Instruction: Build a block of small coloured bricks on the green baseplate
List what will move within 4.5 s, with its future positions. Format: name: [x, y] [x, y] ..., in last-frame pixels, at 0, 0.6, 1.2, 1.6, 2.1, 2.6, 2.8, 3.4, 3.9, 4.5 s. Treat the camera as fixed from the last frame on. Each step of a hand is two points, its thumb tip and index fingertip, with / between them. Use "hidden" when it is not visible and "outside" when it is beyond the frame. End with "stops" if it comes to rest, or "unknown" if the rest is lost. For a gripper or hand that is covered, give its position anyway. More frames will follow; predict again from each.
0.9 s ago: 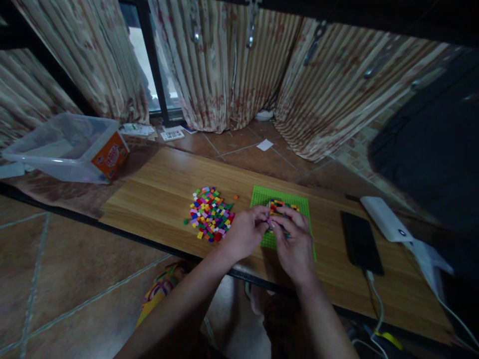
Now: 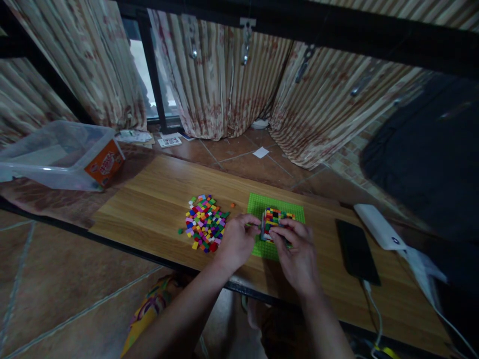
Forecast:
left hand: [255, 228]/[263, 226] [258, 232]/[268, 232] [261, 237]/[273, 234] [261, 237]/[273, 235] [259, 232]/[267, 230] [264, 232]/[271, 230] [263, 232]/[270, 229] [262, 233]/[270, 227] [251, 221]/[257, 214] [232, 203]/[233, 197]
right hand: [275, 233]/[270, 232] [275, 234]/[271, 234] [276, 226]/[288, 215] [274, 227]/[285, 215] [275, 226]/[283, 215] [285, 224]/[286, 217] [278, 226]/[284, 216] [272, 227]/[279, 215] [283, 232]/[282, 222] [236, 244]/[231, 239]

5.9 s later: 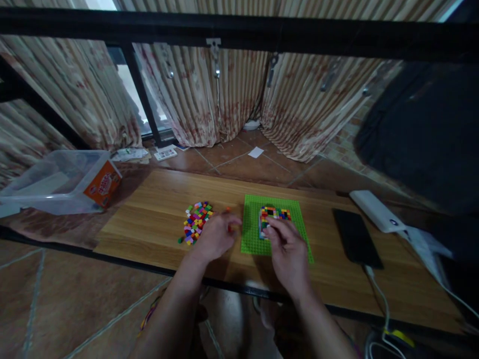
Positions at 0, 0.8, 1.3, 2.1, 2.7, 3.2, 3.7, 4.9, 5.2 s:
small pale brick: [267, 226] [282, 227] [281, 227] [282, 226] [281, 225] hidden hidden hidden hidden
left hand: [234, 231]/[242, 227] [249, 229]/[253, 230] [252, 232]/[257, 233] [252, 232]/[256, 233] [251, 232]/[256, 233] [251, 233]/[256, 233] [252, 233]/[257, 234] [268, 226]/[268, 222] [269, 224]/[269, 226]
right hand: [273, 228]/[266, 220] [286, 229]/[278, 227] [285, 229]/[276, 228] [285, 230]/[276, 228] [284, 229]/[276, 225] [286, 221]/[291, 223] [282, 221]/[290, 220] [270, 231]/[265, 221] [270, 231]/[265, 225]

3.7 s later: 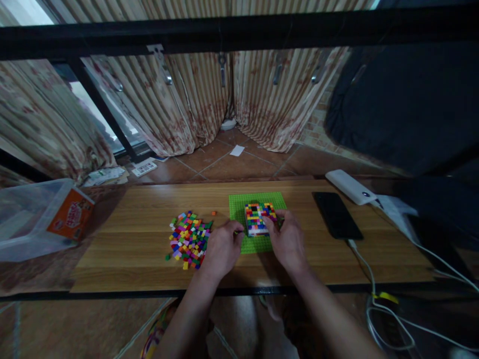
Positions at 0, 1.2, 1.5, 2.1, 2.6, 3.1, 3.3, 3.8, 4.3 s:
purple brick: hidden [249, 224] [250, 225] [272, 220] [266, 225] [266, 226] [264, 227] hidden hidden
left hand: [240, 234]/[245, 234] [251, 225]/[252, 220] [252, 223]/[253, 224] [210, 213]/[213, 207] [213, 214]/[216, 214] [230, 215]/[234, 215] [231, 216]/[235, 216] [232, 217]/[237, 217] [235, 219]/[240, 218]
right hand: [266, 216]/[275, 213] [254, 229]/[248, 221] [254, 229]/[248, 225] [275, 222]/[273, 223] [268, 228]/[268, 228] [267, 226]/[266, 227] [266, 228]/[266, 226] [273, 220]/[276, 223] [264, 222]/[276, 233]

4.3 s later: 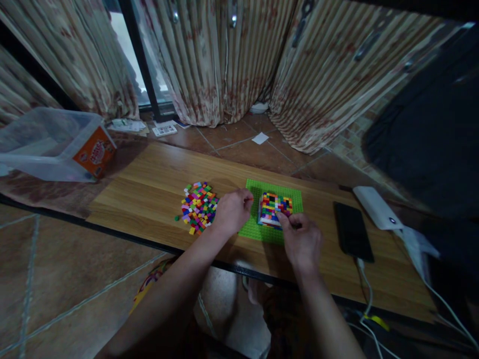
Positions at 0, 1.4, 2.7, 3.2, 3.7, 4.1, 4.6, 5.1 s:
green brick: hidden hidden hidden hidden [268, 208] [271, 207] [295, 208] [297, 215]
left hand: [249, 201]/[254, 202] [248, 201]/[253, 198] [222, 198]/[220, 200] [227, 194]/[227, 196] [264, 212]/[269, 212] [271, 212]/[272, 213] [266, 211]/[267, 209] [264, 210]/[267, 207]
right hand: [279, 213]/[287, 228] [295, 216]/[292, 217] [284, 215]/[288, 219] [297, 208]/[297, 212] [274, 214]/[268, 203] [276, 214]/[270, 207] [295, 213]/[294, 206] [298, 218]/[296, 215]

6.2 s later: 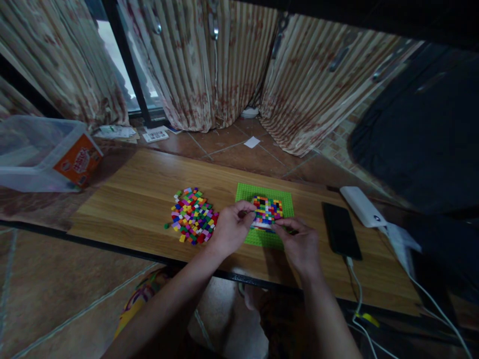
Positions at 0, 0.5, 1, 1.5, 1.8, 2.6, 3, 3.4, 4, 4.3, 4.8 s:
dark brick: hidden hidden hidden [260, 215] [263, 216] [282, 218] [276, 219] [277, 219] hidden hidden hidden
left hand: [254, 215]/[259, 213] [254, 215]/[259, 212] [255, 214]/[258, 214] [264, 213]/[265, 214] [262, 214]/[268, 215] [257, 217]/[264, 215] [254, 215]/[260, 215] [253, 215]/[260, 215] [235, 205]/[238, 201] [187, 215]/[179, 201] [198, 248]/[184, 223]
right hand: [274, 223]/[274, 224] [277, 217]/[279, 225] [275, 216]/[276, 228] [265, 222]/[262, 216] [265, 223]/[262, 216] [284, 219]/[282, 218] [279, 221]/[276, 220] [277, 219]/[281, 220] [295, 213]/[296, 221] [277, 222]/[273, 223] [229, 235]/[221, 224]

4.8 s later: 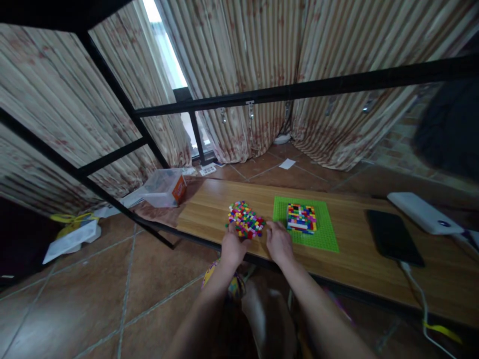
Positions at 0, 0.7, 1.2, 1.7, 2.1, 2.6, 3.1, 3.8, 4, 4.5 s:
magenta brick: hidden [262, 219] [310, 215] [311, 219] [308, 220] [314, 223] [312, 217] stops
left hand: [248, 240]/[237, 222] [245, 237]/[239, 226] [214, 212]/[212, 206] [217, 210]/[218, 208] [220, 210]/[220, 208] stops
right hand: [270, 232]/[263, 224] [265, 222]/[261, 224] [313, 218]/[309, 213] [315, 222]/[312, 220] [308, 222]/[308, 220] [308, 223]/[309, 219] [312, 219]/[313, 223] [311, 217]/[313, 224] [328, 214]/[324, 224] [271, 220]/[262, 215]

